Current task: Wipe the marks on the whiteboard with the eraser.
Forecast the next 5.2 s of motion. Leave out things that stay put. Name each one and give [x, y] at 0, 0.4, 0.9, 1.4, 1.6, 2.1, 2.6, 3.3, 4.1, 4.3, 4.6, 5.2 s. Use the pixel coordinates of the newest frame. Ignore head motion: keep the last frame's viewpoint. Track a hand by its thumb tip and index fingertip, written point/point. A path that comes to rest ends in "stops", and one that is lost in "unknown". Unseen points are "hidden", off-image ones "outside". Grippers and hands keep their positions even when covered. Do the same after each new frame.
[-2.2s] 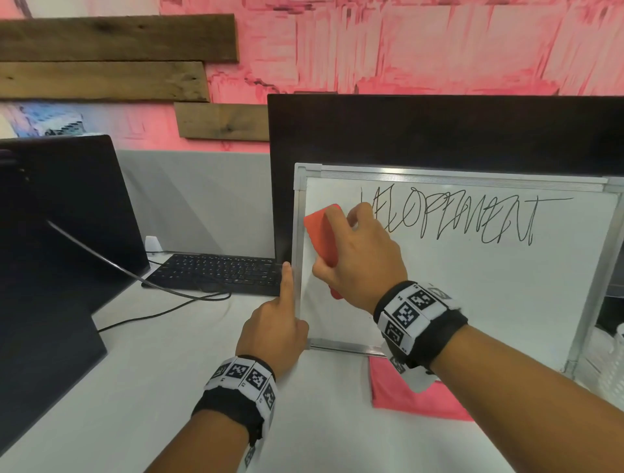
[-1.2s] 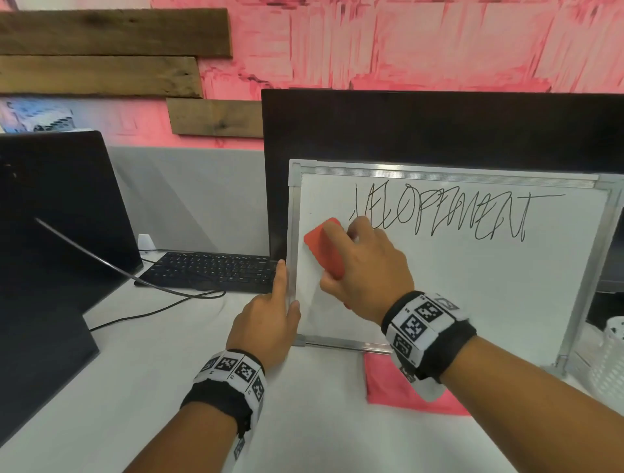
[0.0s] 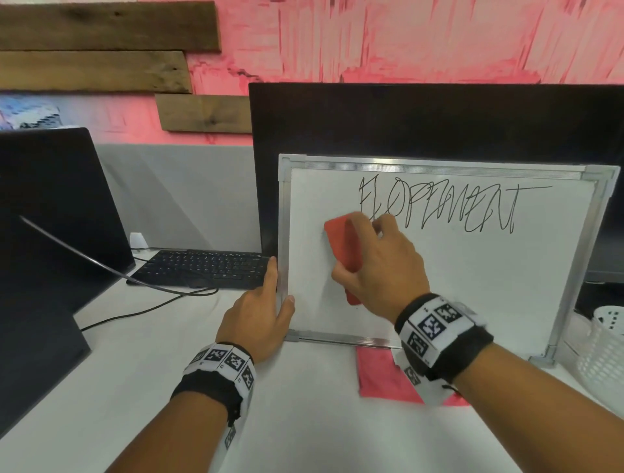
red whiteboard eraser: [346, 256] [352, 246] [364, 212] [363, 265] [373, 219] [377, 260] [389, 265] [404, 267] [428, 231] [433, 229] [429, 267] [448, 273]
left hand: [290, 294]/[270, 255] [290, 294]/[271, 255] [289, 294]/[271, 257] [289, 294]/[270, 255] [288, 294]/[268, 255] [289, 294]/[269, 256] [291, 294]/[273, 258] [306, 286]/[280, 238] [346, 307]/[348, 270] [348, 308]/[350, 271] [343, 306]/[346, 269] [344, 305]/[350, 269]
right hand: [333, 266]/[351, 223] [338, 255]/[358, 211] [350, 219]/[374, 177] [351, 273]/[370, 230] [356, 225]/[382, 186] [363, 266]/[387, 227] [374, 272]/[399, 233] [390, 271]/[416, 235] [414, 232]/[445, 196] [417, 231]/[447, 193] [415, 270]/[441, 232] [433, 276]/[460, 239]

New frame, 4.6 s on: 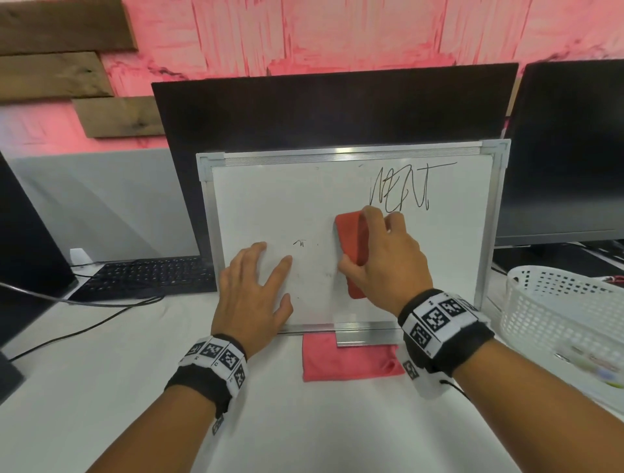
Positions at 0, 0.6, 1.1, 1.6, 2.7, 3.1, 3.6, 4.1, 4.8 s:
red whiteboard eraser: [354, 251] [372, 254] [377, 243] [320, 268] [384, 265] [402, 217] [400, 205] [388, 253] [404, 228]
left hand: [283, 298]/[283, 262] [284, 296]/[286, 261] [280, 295]/[286, 261] [276, 295]/[264, 254] [313, 294]/[308, 256] [318, 295]/[314, 258] stops
right hand: [341, 255]/[363, 216] [359, 259]/[381, 220] [361, 247]/[389, 208] [316, 282]/[324, 244] [370, 270]/[389, 231] [386, 219]/[415, 182] [384, 208]/[413, 170] [375, 256]/[396, 221] [387, 232]/[414, 194]

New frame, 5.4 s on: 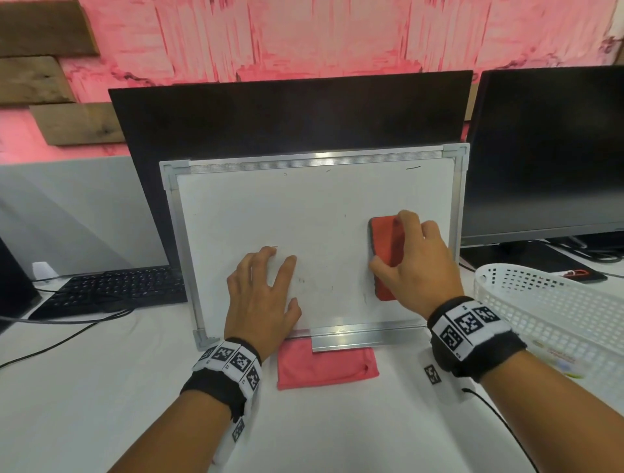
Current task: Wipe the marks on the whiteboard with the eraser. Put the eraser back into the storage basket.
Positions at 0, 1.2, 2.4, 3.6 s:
red whiteboard eraser: [388, 254] [381, 301] [374, 308] [477, 264]
left hand: [290, 303]/[287, 264] [301, 311]/[305, 290] [299, 313]/[303, 291] [407, 315]/[412, 294]
right hand: [373, 256]/[397, 219] [369, 309]/[386, 268] [388, 314]/[360, 287] [469, 284]/[483, 258]

